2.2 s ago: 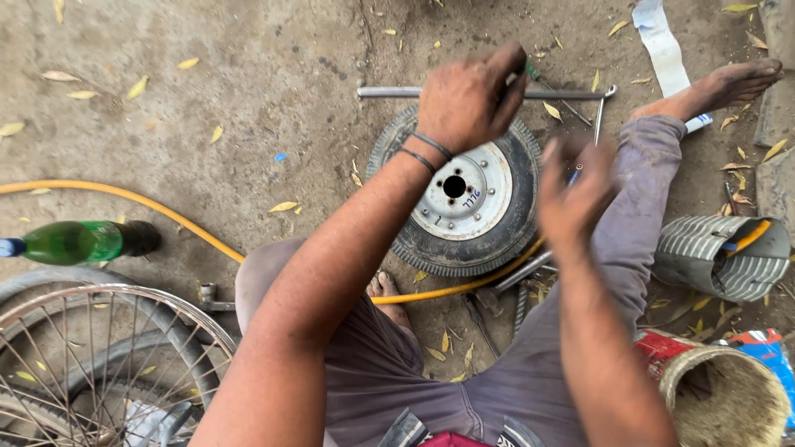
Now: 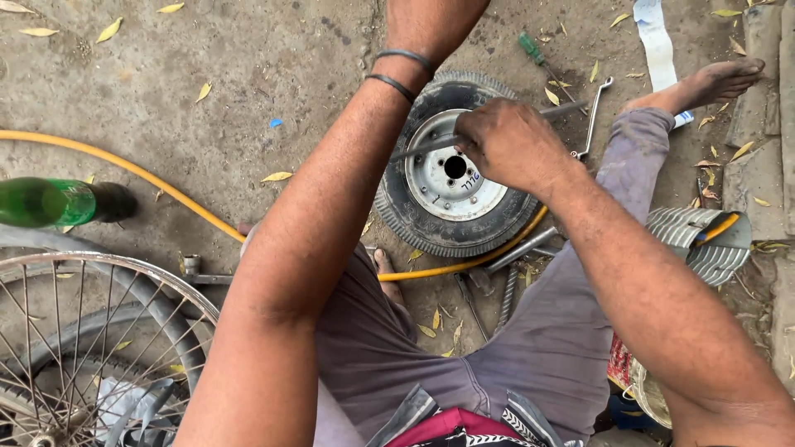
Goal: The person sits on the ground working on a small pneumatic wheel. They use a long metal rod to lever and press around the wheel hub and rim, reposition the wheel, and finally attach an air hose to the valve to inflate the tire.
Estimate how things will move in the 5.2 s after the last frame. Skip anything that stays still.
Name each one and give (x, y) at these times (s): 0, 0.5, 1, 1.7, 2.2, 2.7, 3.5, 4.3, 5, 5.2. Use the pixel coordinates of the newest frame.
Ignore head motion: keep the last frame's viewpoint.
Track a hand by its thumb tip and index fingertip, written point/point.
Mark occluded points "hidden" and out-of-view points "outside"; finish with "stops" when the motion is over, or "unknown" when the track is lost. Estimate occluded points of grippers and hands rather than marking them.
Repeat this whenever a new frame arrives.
metal T-handle socket wrench: (484, 132) (470, 122) (459, 129) (465, 83) (442, 99) (488, 104) (417, 113) (461, 124) (457, 109) (434, 95)
right hand: (461, 144)/(467, 131) (451, 132)/(451, 126) (459, 152)/(477, 136) (464, 241)/(465, 233) (453, 254)/(455, 249) (444, 258)/(447, 254) (433, 262)/(438, 258) (435, 263)/(440, 259) (442, 258)/(444, 254) (442, 259)/(444, 255)

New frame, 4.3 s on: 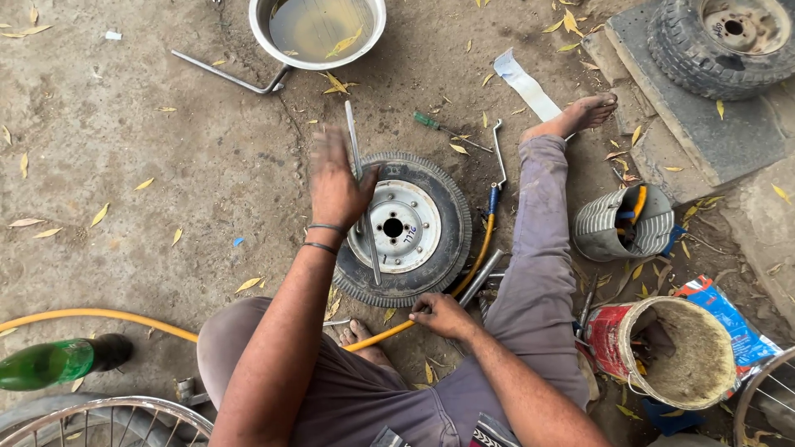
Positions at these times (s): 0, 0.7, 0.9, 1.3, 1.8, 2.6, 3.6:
metal T-handle socket wrench: (363, 192) (367, 183) (339, 180) (366, 195) (340, 177) (356, 194) (348, 190)
left hand: (382, 166)/(356, 129) (378, 175)/(385, 154) (390, 170)/(378, 167) (390, 197)/(413, 171) (356, 144)/(289, 108) (379, 191)/(382, 146) (357, 134)/(356, 118)
right hand: (409, 318)/(415, 313) (414, 311)/(418, 308) (414, 312)/(418, 308) (414, 311)/(418, 308) (413, 312)/(417, 309) (411, 312)/(416, 309) (375, 231)/(395, 212)

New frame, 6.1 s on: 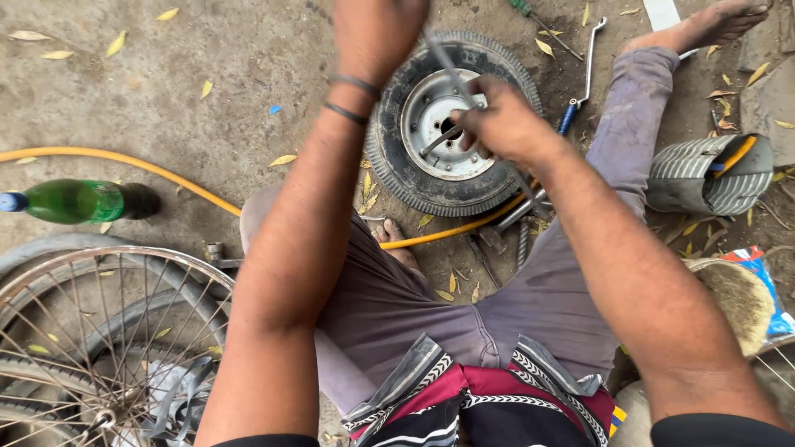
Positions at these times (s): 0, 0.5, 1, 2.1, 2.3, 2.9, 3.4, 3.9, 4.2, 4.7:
metal T-handle socket wrench: (482, 118) (458, 122) (416, 120) (425, 92) (460, 75) (439, 99) (455, 77) (441, 82) (427, 91) (426, 85)
left hand: outside/(411, 18) (495, 70)/outside (484, 130)/(469, 102) (475, 95)/(457, 82) (471, 81)/(446, 38) (476, 98)/(483, 53) (466, 63)/(438, 20) (475, 60)/(467, 41) (479, 79)/outside (496, 108)/(470, 99)
right hand: (459, 113)/(457, 96) (461, 221)/(461, 218) (433, 223)/(435, 224) stops

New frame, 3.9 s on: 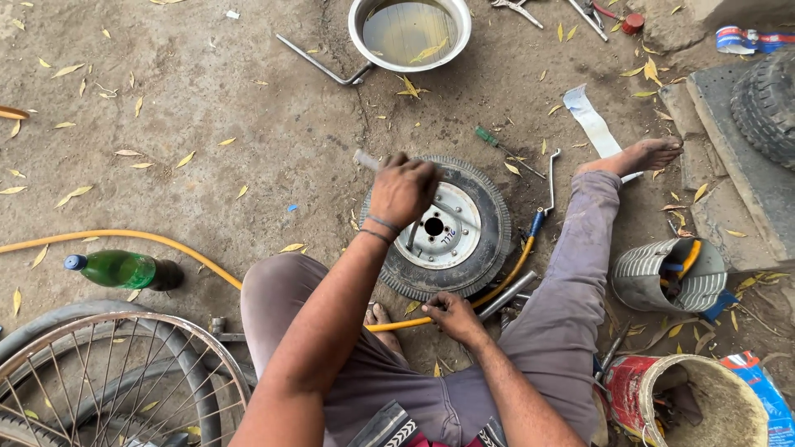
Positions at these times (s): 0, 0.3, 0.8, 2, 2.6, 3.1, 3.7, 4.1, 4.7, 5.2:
metal T-handle socket wrench: (416, 192) (405, 199) (403, 194) (411, 209) (407, 214) (408, 199) (412, 205) (428, 235) (441, 233) (477, 252)
left hand: (441, 178)/(435, 165) (446, 191)/(415, 133) (456, 212)/(439, 205) (429, 208)/(429, 165) (430, 177)/(422, 170) (448, 163)/(445, 157) (440, 158)/(439, 139) (372, 143)/(367, 131) (382, 142)/(372, 150) (404, 144)/(398, 146)
right hand: (424, 309)/(430, 311) (422, 308)/(427, 310) (421, 310)/(426, 312) (435, 279)/(437, 282) (446, 176)/(461, 184) (428, 240)/(431, 255) (430, 241)/(426, 237) (422, 228)/(426, 224) (442, 237)/(448, 237) (470, 258)/(476, 253)

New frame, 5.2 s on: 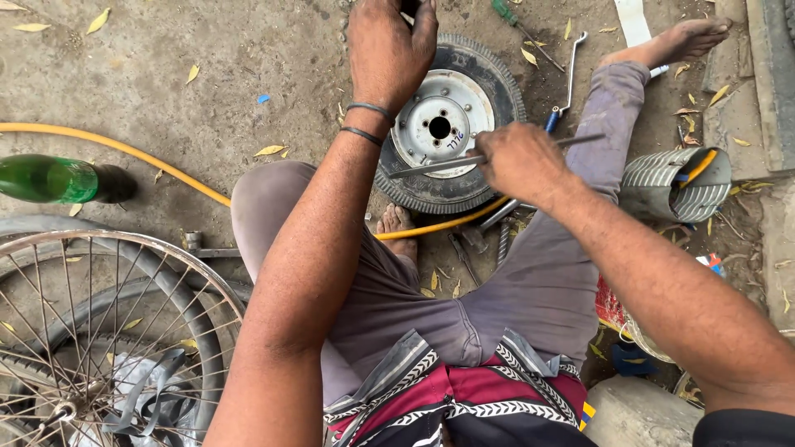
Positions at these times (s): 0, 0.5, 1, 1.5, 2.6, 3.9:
metal T-handle socket wrench: (494, 156) (501, 144) (520, 146) (485, 139) (476, 107) (466, 105)
left hand: (426, 5)/(416, 8) (440, 18)/(434, 11) (450, 28)/(446, 23) (497, 112)/(470, 51) (488, 110)/(487, 39) (489, 85)/(471, 25)
right hand: (486, 163)/(492, 157) (490, 149)/(492, 143) (513, 147)/(512, 143) (479, 133)/(468, 141) (416, 226)/(418, 228) (417, 225)/(419, 227)

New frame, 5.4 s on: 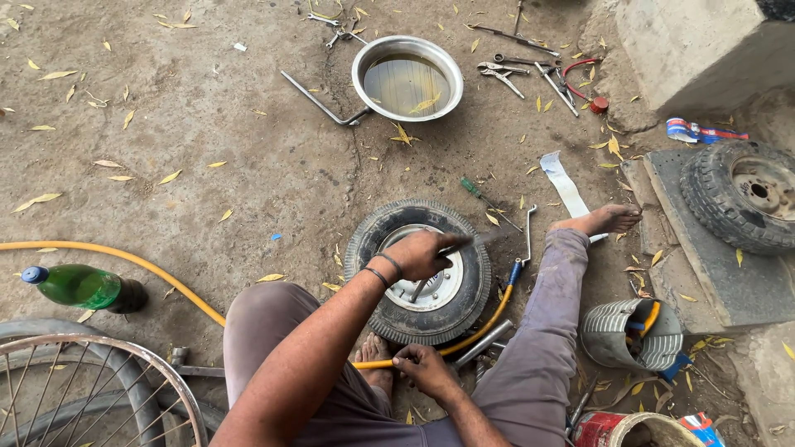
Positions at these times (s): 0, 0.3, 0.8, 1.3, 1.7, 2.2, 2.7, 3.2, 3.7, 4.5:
metal T-handle socket wrench: (429, 253) (447, 259) (439, 253) (455, 285) (438, 285) (449, 278) (445, 278) (436, 278) (418, 284) (443, 279)
left hand: (452, 258)/(459, 230) (477, 260)/(455, 248) (456, 244)/(449, 213) (473, 237)/(469, 200) (428, 213)/(425, 195) (485, 274)/(456, 225) (497, 304)/(466, 235) (487, 269)/(449, 222) (480, 297)/(453, 240) (451, 217)/(433, 215)
right hand: (394, 360)/(396, 362) (395, 361)/(397, 364) (526, 232)/(499, 236) (466, 296)/(467, 268) (440, 291)/(441, 290) (440, 286)/(426, 259) (445, 273)/(445, 246) (460, 259)/(453, 239) (455, 265)/(463, 261) (431, 293)/(441, 275)

